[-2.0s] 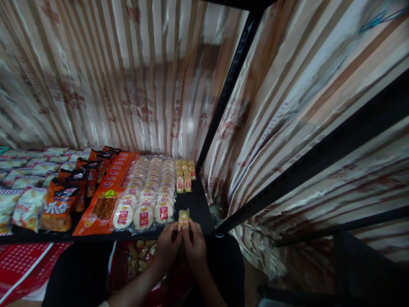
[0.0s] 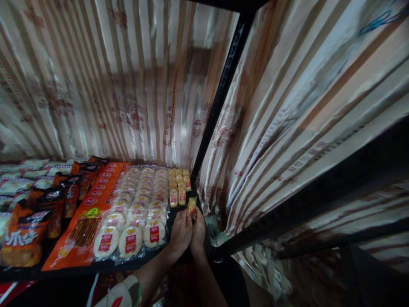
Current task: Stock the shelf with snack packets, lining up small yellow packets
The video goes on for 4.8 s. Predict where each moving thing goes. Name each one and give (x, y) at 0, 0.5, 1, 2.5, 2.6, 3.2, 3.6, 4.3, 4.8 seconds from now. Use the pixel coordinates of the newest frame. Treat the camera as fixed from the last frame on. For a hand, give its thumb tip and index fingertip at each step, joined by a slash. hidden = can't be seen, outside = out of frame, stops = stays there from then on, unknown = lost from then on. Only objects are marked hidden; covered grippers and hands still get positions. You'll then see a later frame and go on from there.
small yellow snack packet: (192, 206) (192, 196) (191, 190) stops
left hand: (187, 215)/(189, 211) (190, 210)/(190, 204) (188, 210)/(186, 202) stops
right hand: (191, 216)/(193, 208) (192, 204)/(196, 195) (190, 197)/(194, 190) (189, 195)/(189, 195) stops

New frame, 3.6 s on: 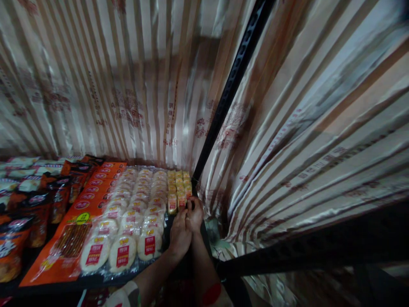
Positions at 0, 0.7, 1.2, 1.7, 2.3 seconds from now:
left hand: (186, 220)/(186, 210) (186, 224)/(187, 212) (186, 224)/(185, 211) (189, 233)/(188, 216) (187, 291)/(188, 256)
right hand: (191, 201)/(189, 200) (191, 202)/(189, 200) (191, 202)/(188, 199) (192, 210)/(190, 204) (187, 247)/(184, 237)

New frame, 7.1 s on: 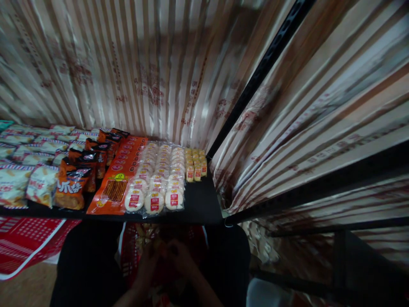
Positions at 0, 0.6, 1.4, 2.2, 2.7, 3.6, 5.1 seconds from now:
small yellow snack packet: (160, 246) (168, 238) (176, 229) (187, 221) (194, 211) (200, 197) (189, 179)
left hand: (161, 248)/(159, 240) (164, 245)/(163, 231) (172, 235)/(168, 227) (183, 233)/(180, 231) (190, 223)/(190, 219) (193, 219)/(196, 206) unknown
right hand: (168, 253)/(166, 251) (179, 252)/(175, 249) (187, 232)/(187, 223) (194, 219)/(196, 211) (193, 219)/(196, 211) (198, 205)/(203, 196) (191, 190)/(193, 181)

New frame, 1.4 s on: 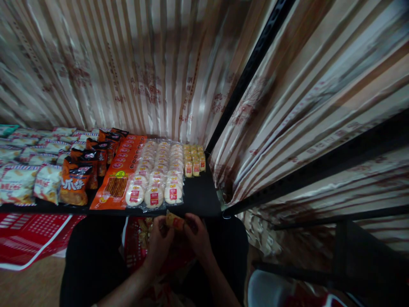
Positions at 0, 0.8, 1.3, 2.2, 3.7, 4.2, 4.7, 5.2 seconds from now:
small yellow snack packet: (175, 222) (186, 213) (192, 204) (198, 190) (188, 174) stops
left hand: (171, 227)/(167, 219) (181, 225)/(179, 223) (188, 215)/(188, 211) (191, 211)/(195, 199) unknown
right hand: (186, 224)/(186, 216) (192, 211)/(194, 205) (191, 212)/(194, 204) (196, 198)/(201, 190) (190, 185)/(191, 176) (190, 184)/(191, 177) (192, 185)/(194, 176) (197, 186)/(199, 176)

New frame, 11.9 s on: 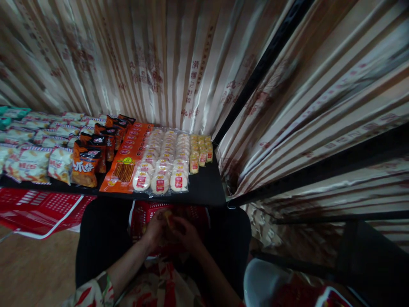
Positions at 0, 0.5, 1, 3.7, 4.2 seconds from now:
small yellow snack packet: (169, 218) (182, 218) (188, 205) (207, 166) (205, 165)
left hand: (168, 225)/(167, 207) (180, 223)/(177, 204) (190, 211)/(183, 200) (201, 181)/(199, 171) (201, 178)/(197, 170)
right hand: (174, 232)/(171, 219) (191, 218)/(189, 209) (200, 207)/(198, 203) (206, 169)/(210, 163) (204, 169)/(207, 160)

